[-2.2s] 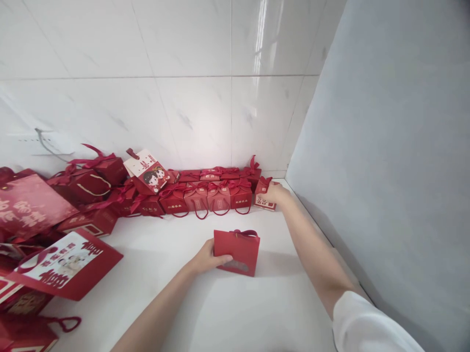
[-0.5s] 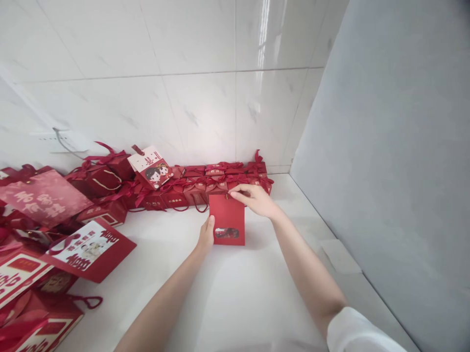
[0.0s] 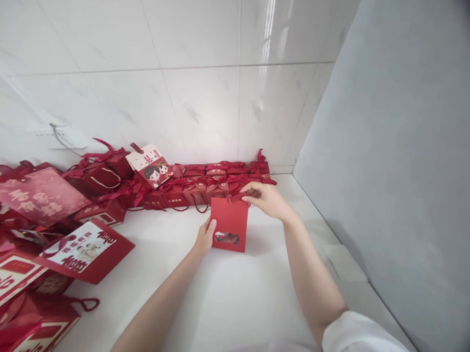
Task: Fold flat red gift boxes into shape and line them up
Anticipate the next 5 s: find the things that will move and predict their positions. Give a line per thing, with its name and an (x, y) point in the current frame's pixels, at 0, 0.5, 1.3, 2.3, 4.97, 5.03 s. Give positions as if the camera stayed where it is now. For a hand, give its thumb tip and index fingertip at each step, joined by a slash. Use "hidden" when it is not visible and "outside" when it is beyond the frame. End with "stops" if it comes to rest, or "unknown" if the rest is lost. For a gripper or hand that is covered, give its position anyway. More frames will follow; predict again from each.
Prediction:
red gift box with window and strap: (229, 224) (232, 226) (231, 244) (219, 231) (219, 205) (217, 194)
left hand: (214, 219)/(221, 217) (218, 218)/(223, 208) (227, 205)/(229, 208) (209, 193)/(210, 200) (179, 193)/(181, 202) (167, 185)/(179, 188)
right hand: (245, 198)/(241, 195) (237, 193)/(230, 186) (237, 189)/(235, 182) (223, 209)/(209, 198) (255, 206)/(250, 172) (251, 202)/(244, 177)

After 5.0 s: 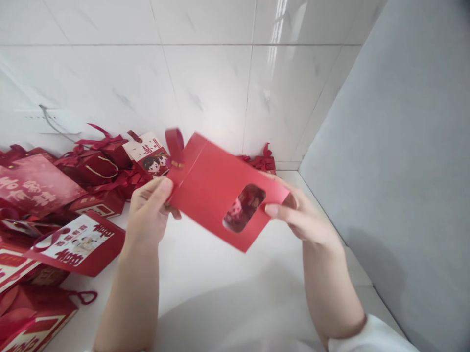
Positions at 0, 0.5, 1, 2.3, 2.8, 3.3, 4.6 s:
red gift box with window and strap: (224, 193) (233, 172) (233, 222) (263, 220) (247, 211) (223, 209) (229, 210)
left hand: (168, 181)/(181, 184) (199, 215)/(185, 167) (177, 262)/(195, 196) (215, 273)/(224, 195) (234, 231)/(231, 189) (220, 199)/(217, 190) (212, 214)/(216, 205)
right hand: (264, 205)/(255, 175) (258, 195)/(240, 179) (286, 213)/(283, 206) unknown

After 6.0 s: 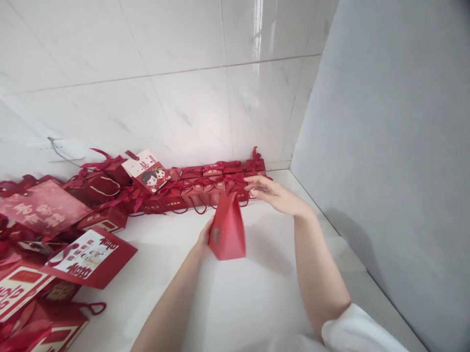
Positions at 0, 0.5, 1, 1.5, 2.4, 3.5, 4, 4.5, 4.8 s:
red gift box with window and strap: (228, 229) (210, 240) (230, 218) (220, 216) (221, 202) (227, 208) (213, 210) (216, 214) (224, 202)
left hand: (216, 215)/(231, 222) (222, 219)/(239, 239) (215, 217)/(224, 213) (210, 214)/(222, 212) (218, 217)/(213, 207) (222, 220)/(220, 209) (214, 215)/(227, 210) (210, 213)/(227, 210) (205, 214)/(232, 213)
right hand: (253, 194)/(245, 182) (243, 199)/(244, 194) (240, 188)/(235, 183) (225, 221)/(237, 226) (241, 204)/(251, 212) (237, 217)/(247, 221) (232, 195)/(238, 169) (230, 192)/(233, 189) (241, 183)/(242, 183)

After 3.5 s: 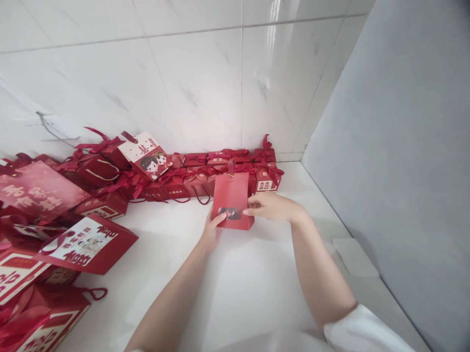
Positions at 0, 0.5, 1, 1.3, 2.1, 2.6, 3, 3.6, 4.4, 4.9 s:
red gift box with window and strap: (232, 201) (217, 202) (221, 207) (230, 194) (237, 196) (237, 206) (238, 211) (240, 220) (239, 216) (227, 198)
left hand: (226, 213)/(223, 201) (218, 208)/(232, 203) (213, 205)/(232, 203) (208, 205)/(237, 206) (224, 214)/(225, 202) (221, 211)/(237, 216) unknown
right hand: (244, 213)/(254, 217) (241, 189)/(249, 159) (239, 185)/(240, 181) (252, 175)/(252, 175) (256, 173)/(256, 179) (258, 169)/(258, 166) (246, 179)/(247, 158) (247, 194)/(238, 191) (260, 190)/(257, 194) (259, 192)/(253, 175)

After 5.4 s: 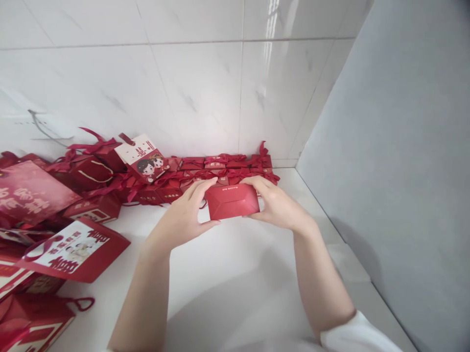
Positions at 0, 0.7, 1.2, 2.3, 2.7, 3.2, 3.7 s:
red gift box with window and strap: (233, 201) (225, 201) (224, 199) (222, 197) (227, 222) stops
left hand: (219, 219)/(218, 181) (212, 215)/(213, 190) (208, 215)/(206, 185) (209, 209)/(198, 176) (215, 215)/(217, 208) stops
right hand: (246, 214)/(239, 186) (230, 211)/(225, 184) (241, 206)/(234, 181) (251, 191)/(253, 189) (232, 208)/(225, 204) (246, 205)/(248, 208) (244, 212)/(239, 199)

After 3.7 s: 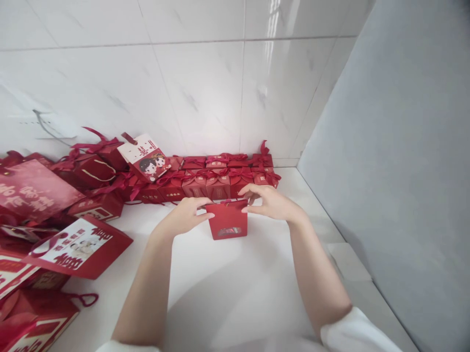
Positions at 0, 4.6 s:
red gift box with window and strap: (228, 219) outside
left hand: (213, 214)/(215, 206) outside
right hand: (245, 210)/(240, 197) outside

